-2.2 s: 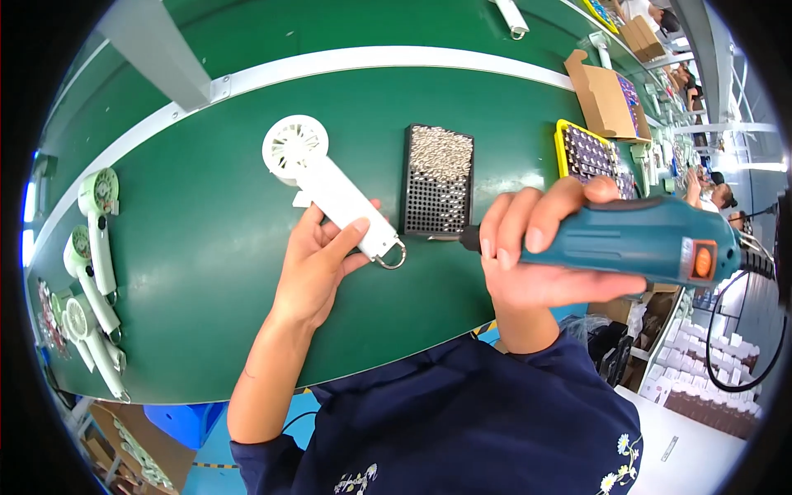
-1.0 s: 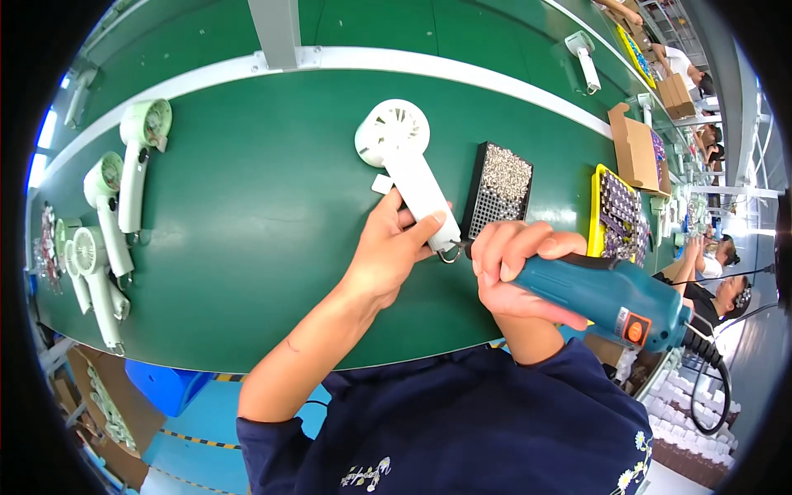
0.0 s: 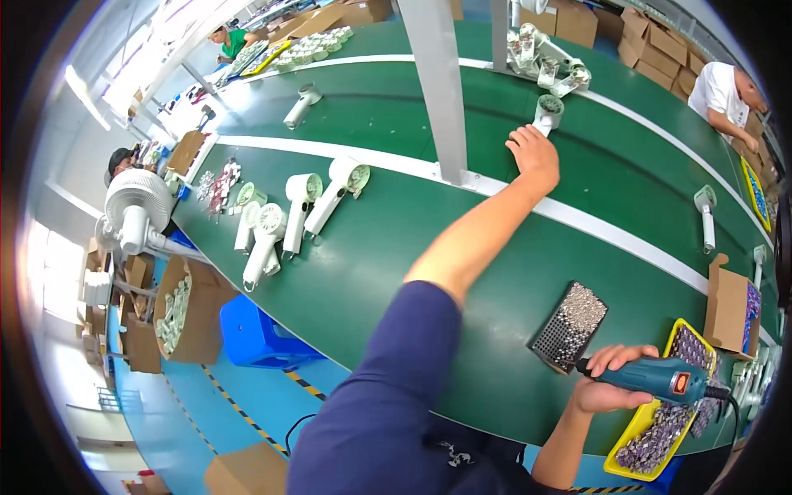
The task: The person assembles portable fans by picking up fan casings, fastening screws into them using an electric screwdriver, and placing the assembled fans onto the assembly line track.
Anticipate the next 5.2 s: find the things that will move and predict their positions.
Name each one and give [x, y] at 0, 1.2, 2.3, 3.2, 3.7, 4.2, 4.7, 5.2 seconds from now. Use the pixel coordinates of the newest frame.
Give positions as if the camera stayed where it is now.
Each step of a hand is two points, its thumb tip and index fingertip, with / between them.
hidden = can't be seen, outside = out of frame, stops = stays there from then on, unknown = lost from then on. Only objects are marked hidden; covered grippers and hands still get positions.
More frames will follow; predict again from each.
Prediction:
teal electric screwdriver: [650, 377] [653, 377] [652, 378] [622, 353] [617, 304] [622, 321] [656, 371] [657, 363]
white and mint handheld fan: [544, 121] [585, 206] stops
white and mint handheld fan: [334, 196] [493, 357] [506, 368] [515, 368] [515, 365] [517, 367] [510, 366] [509, 365]
left hand: [542, 147]/[530, 130] [505, 354]/[513, 301] [522, 367]/[527, 315] [525, 361]/[529, 315] [530, 361]/[530, 314] [529, 362]/[535, 316] [522, 360]/[530, 313] [520, 360]/[528, 312]
right hand: [652, 405]/[650, 342] [640, 427]/[645, 335] [645, 438]/[659, 329] [618, 437]/[617, 295] [617, 387]/[579, 269] [623, 394]/[588, 284] [658, 419]/[662, 329] [654, 415]/[653, 324]

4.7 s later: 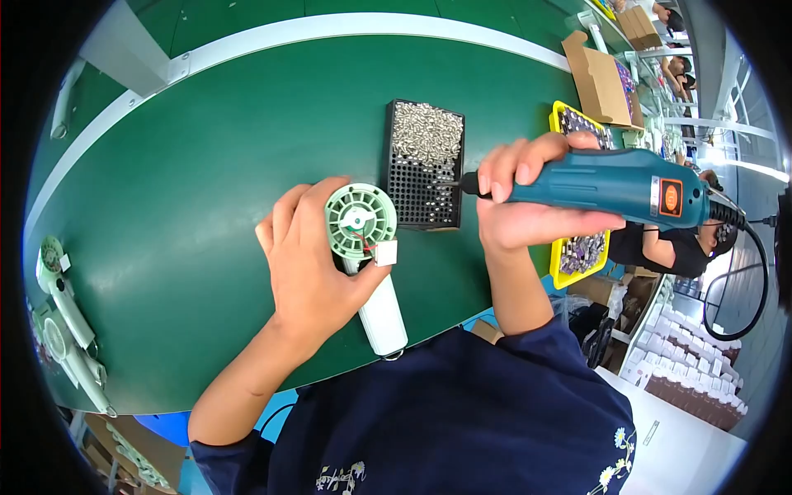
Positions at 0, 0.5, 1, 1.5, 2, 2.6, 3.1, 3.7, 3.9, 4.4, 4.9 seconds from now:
teal electric screwdriver: [594, 186] [595, 176] [629, 269] [587, 239] [569, 273] [596, 212] [593, 216] [592, 218] [599, 221] [585, 270] [564, 269]
right hand: [623, 245]/[581, 126] [617, 243]/[565, 121] [675, 344]/[677, 205] [615, 340]/[541, 159] [591, 350]/[527, 212] [629, 264]/[589, 145] [608, 283]/[571, 152] [603, 284]/[556, 157] [621, 298]/[580, 159] [639, 360]/[590, 144] [601, 377]/[467, 170]

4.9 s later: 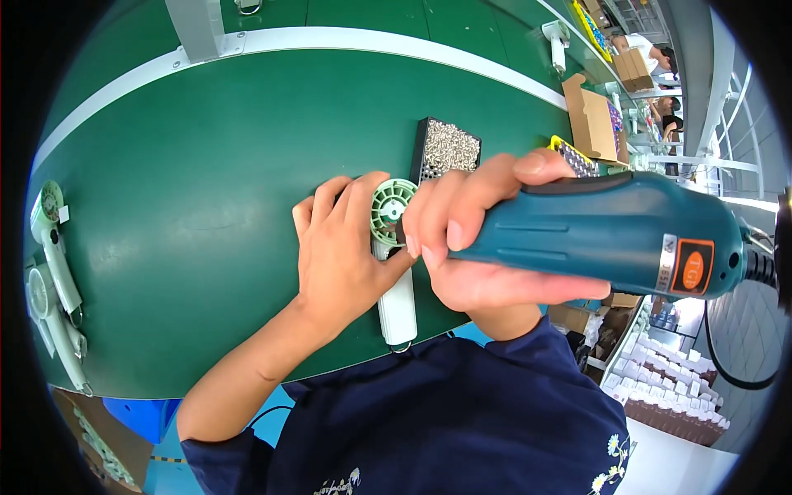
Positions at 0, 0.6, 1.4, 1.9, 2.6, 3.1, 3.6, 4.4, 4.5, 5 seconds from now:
teal electric screwdriver: [582, 233] [564, 242] [405, 225] [613, 227] [590, 231] [591, 225] [596, 246] [572, 314] [578, 305] [552, 308]
white and mint handheld fan: [395, 260] [397, 262] [356, 279] [332, 232] [296, 228] [305, 222] [325, 187] [349, 180] [358, 179] [331, 187]
left hand: [405, 241]/[385, 180] [402, 243]/[391, 185] [384, 254]/[364, 197] [369, 268]/[306, 190] [352, 242]/[295, 202] [365, 242]/[361, 218] [375, 220]/[378, 211] [384, 218]/[388, 207] [386, 220]/[389, 207] [377, 227]/[377, 208]
right hand: [606, 331]/[538, 160] [551, 315]/[455, 202] [369, 291]/[345, 182] [618, 270]/[594, 186] [597, 275]/[547, 183] [597, 280]/[563, 183] [599, 303]/[567, 197] [507, 315]/[527, 273] [547, 336]/[516, 266] [534, 326]/[485, 278]

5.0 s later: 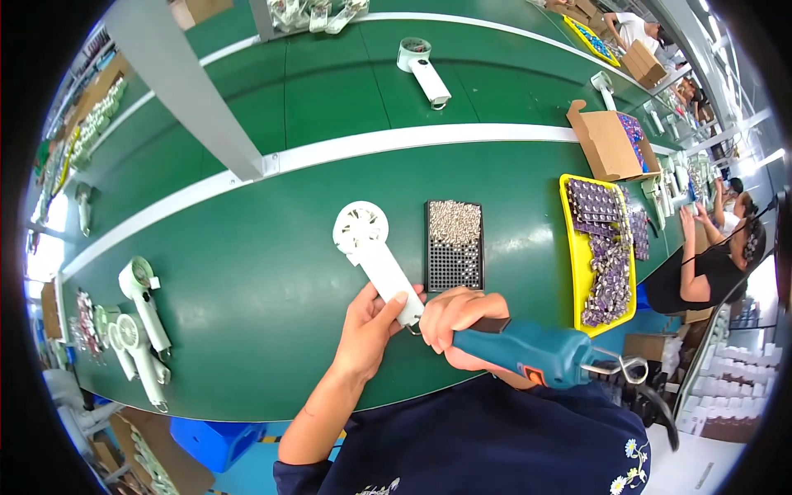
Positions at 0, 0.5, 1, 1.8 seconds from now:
teal electric screwdriver: [520, 348] [563, 262] [559, 259] [587, 248]
white and mint handheld fan: [377, 262] [296, 86] [341, 72] [341, 72]
white and mint handheld fan: [145, 302] [145, 302] [144, 305] [270, 298]
left hand: [402, 294]/[405, 279] [306, 97]/[287, 97] [171, 292]/[134, 286] [273, 303]/[239, 250]
right hand: [500, 364]/[458, 328] [587, 295]/[542, 232] [589, 277]/[534, 226] [608, 290]/[559, 207]

